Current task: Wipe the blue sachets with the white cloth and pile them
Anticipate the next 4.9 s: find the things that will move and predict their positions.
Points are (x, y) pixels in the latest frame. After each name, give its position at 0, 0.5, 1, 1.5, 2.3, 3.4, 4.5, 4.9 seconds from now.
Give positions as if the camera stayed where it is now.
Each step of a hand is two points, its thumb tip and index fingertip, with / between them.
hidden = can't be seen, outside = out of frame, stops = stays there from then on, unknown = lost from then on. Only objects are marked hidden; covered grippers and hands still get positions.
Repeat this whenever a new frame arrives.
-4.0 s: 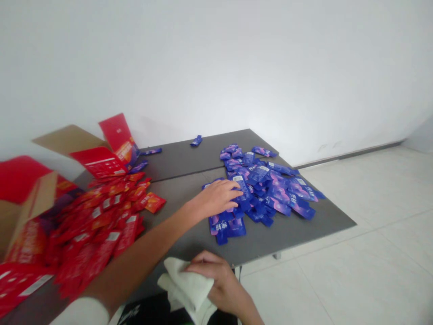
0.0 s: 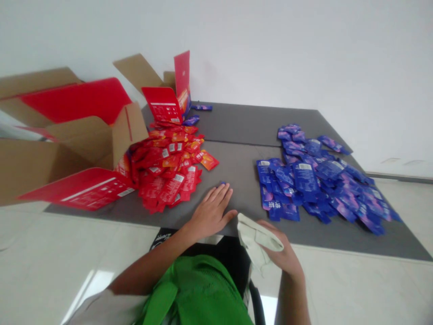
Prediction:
white cloth: (256, 240) (259, 223) (200, 212) (210, 197) (208, 204) (207, 204) (242, 211) (244, 235)
blue sachet: hidden (214, 202) (215, 194) (206, 213) (216, 187) (218, 187) (214, 200) (220, 200)
left hand: (235, 212)/(233, 190) (205, 236)/(214, 222) (206, 235)/(210, 228) (206, 233)/(211, 227) (206, 233)/(211, 227) (206, 233)/(211, 227) (213, 209)/(212, 195) (217, 204)/(215, 189)
right hand: (256, 239)/(251, 238) (256, 222)/(253, 215) (215, 211)/(202, 201) (223, 202)/(209, 188) (221, 206)/(208, 195) (219, 207)/(206, 197) (249, 214)/(242, 199) (244, 231)/(238, 224)

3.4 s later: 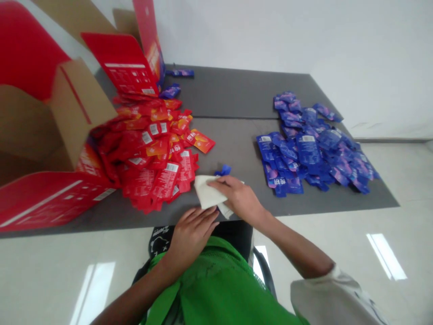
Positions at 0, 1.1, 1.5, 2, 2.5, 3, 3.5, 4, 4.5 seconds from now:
white cloth: (210, 192) (254, 195) (259, 219) (266, 235) (267, 233) (269, 235) (266, 238) (271, 241) (270, 243)
blue sachet: (223, 172) (220, 188) (220, 185) (307, 149) (309, 150) (310, 152) (296, 170) (292, 185) (292, 185)
left hand: (216, 222)/(219, 215) (220, 197)/(216, 182) (221, 189)/(216, 174) (310, 145)/(316, 139) (305, 152)/(313, 148) (303, 160)/(311, 153) (294, 168)/(298, 162) (289, 180)/(294, 178) (291, 172)/(284, 175)
right hand: (224, 193)/(208, 184) (261, 197)/(254, 182) (259, 216)/(251, 209) (270, 233)/(254, 223) (280, 240)/(254, 227) (279, 239)/(256, 228) (273, 236)/(254, 228) (280, 239)/(258, 231) (276, 241)/(258, 234)

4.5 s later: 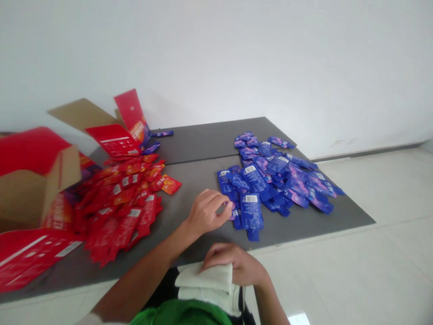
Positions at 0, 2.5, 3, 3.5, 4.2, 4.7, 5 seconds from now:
white cloth: (206, 284) hidden (221, 292) (206, 256) (184, 224) (183, 229) (180, 232)
blue sachet: (152, 148) (187, 126) (187, 228) (183, 232) (180, 245) (180, 248) (183, 251)
left hand: (229, 203)/(228, 205) (187, 129)/(183, 129) (186, 212)/(183, 225) (184, 241)/(182, 223) (178, 269)/(189, 260) (176, 269)/(189, 262) (176, 268)/(188, 264)

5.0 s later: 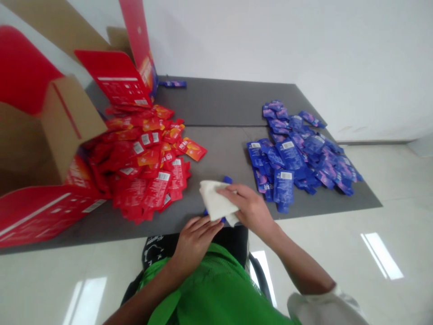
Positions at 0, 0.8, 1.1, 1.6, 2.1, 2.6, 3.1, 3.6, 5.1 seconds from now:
white cloth: (218, 200) (216, 187) (218, 183) (212, 198) (212, 206) (209, 214) (210, 218) (242, 216) (292, 236)
blue sachet: (221, 217) (217, 209) (218, 207) (218, 215) (224, 185) (223, 188) (223, 189) (218, 207) (218, 198)
left hand: (215, 231)/(223, 227) (216, 230)/(224, 227) (215, 231)/(224, 227) (216, 234)/(225, 228) (214, 231)/(223, 228) (215, 230)/(222, 229) (215, 230)/(220, 230) (219, 210)/(216, 197) (223, 208)/(210, 188)
right hand: (233, 201)/(217, 190) (228, 190)/(215, 180) (229, 184)/(217, 175) (223, 195)/(210, 189) (223, 203)/(210, 197) (221, 208)/(208, 201) (220, 212)/(207, 205) (251, 215)/(244, 202) (296, 232)/(291, 216)

